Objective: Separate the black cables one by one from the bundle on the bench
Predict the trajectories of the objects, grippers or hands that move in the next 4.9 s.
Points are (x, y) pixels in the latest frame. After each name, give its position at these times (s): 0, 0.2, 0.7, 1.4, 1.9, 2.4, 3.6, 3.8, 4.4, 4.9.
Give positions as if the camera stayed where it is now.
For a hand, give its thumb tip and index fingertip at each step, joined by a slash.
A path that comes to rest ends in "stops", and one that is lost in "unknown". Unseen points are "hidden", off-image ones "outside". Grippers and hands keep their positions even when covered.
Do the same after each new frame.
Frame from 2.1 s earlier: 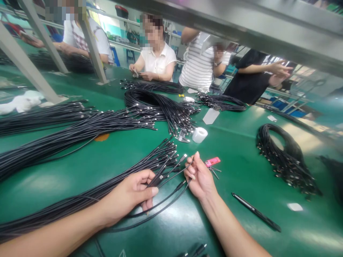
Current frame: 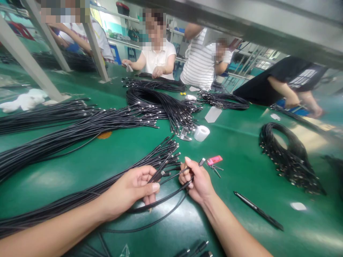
small bunch of black cables: (164, 190) (164, 189) (164, 189) (162, 190) (156, 194) (155, 193) (158, 200) stops
left hand: (164, 186)/(157, 186) (162, 184)/(157, 184) (163, 190)/(155, 186) (162, 191)/(157, 186) (160, 190)/(154, 187) (159, 187)/(151, 181) (160, 198)/(156, 188) (160, 200)/(156, 188) (160, 202)/(156, 189) (162, 188)/(157, 190)
right hand: (186, 157)/(188, 174) (187, 156)/(186, 171) (185, 162)/(182, 161) (183, 163)/(178, 163) (165, 180)/(165, 182) (165, 178)/(165, 181) (169, 175)/(167, 176) (168, 176)/(168, 174) (170, 176)/(168, 175) (172, 174)/(169, 169)

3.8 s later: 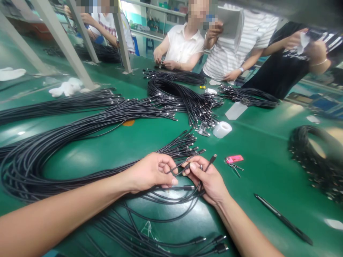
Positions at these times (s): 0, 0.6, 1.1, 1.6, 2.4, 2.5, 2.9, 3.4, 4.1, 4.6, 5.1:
small bunch of black cables: (179, 186) (180, 187) (180, 187) (180, 189) (182, 189) (187, 191) (183, 242) hidden hidden hidden hidden
small bunch of black cables: hidden hidden hidden hidden hidden hidden hidden (163, 154) (184, 160) (179, 165) (176, 164)
left hand: (182, 186)/(177, 175) (183, 188)/(177, 176) (184, 176)/(178, 177) (185, 173)/(179, 179) (184, 182)/(179, 190) (185, 195)/(180, 202) outside/(187, 252) (165, 161)/(163, 150) (189, 174)/(184, 164) (182, 177)/(181, 167) (178, 169)/(180, 165)
right hand: (190, 165)/(188, 163) (191, 166)/(189, 165) (194, 164)/(189, 159) (193, 164)/(188, 163) (197, 165)/(192, 170) (210, 160)/(199, 164) (194, 176)/(181, 178) (177, 252)/(151, 226) (181, 200)/(169, 183) (188, 166)/(185, 173) (186, 171)/(179, 170)

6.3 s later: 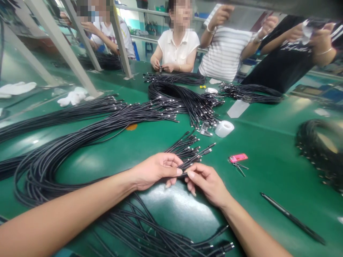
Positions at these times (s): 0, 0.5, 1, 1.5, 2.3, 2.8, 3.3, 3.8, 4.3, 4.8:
small bunch of black cables: (182, 168) (183, 168) (182, 168) (183, 169) (183, 169) (184, 169) (185, 171) (183, 172) (181, 191) (171, 226)
left hand: (187, 173)/(182, 169) (186, 176)/(180, 172) (186, 174)/(180, 169) (187, 176)/(180, 170) (188, 177)/(181, 169) (188, 177)/(181, 171) (188, 179)/(182, 175) (189, 179)/(182, 178) (189, 191)/(177, 195) (170, 173)/(179, 164)
right hand: (187, 172)/(186, 179) (190, 170)/(187, 171) (189, 170)/(187, 168) (190, 165)/(191, 176) (198, 161)/(195, 162) (197, 162)/(195, 162) (198, 164)/(196, 163) (196, 166)/(193, 161) (187, 190)/(190, 190) (180, 233)/(171, 229)

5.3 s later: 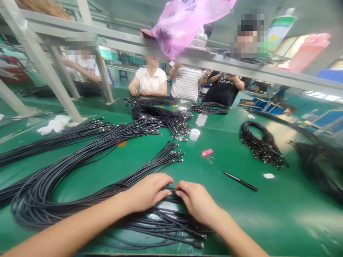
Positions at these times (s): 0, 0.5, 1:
left hand: (170, 191)/(173, 185) (164, 201)/(171, 193) (165, 201)/(168, 183)
right hand: (179, 191)/(175, 194) (179, 203)/(173, 202) (180, 199)/(172, 196)

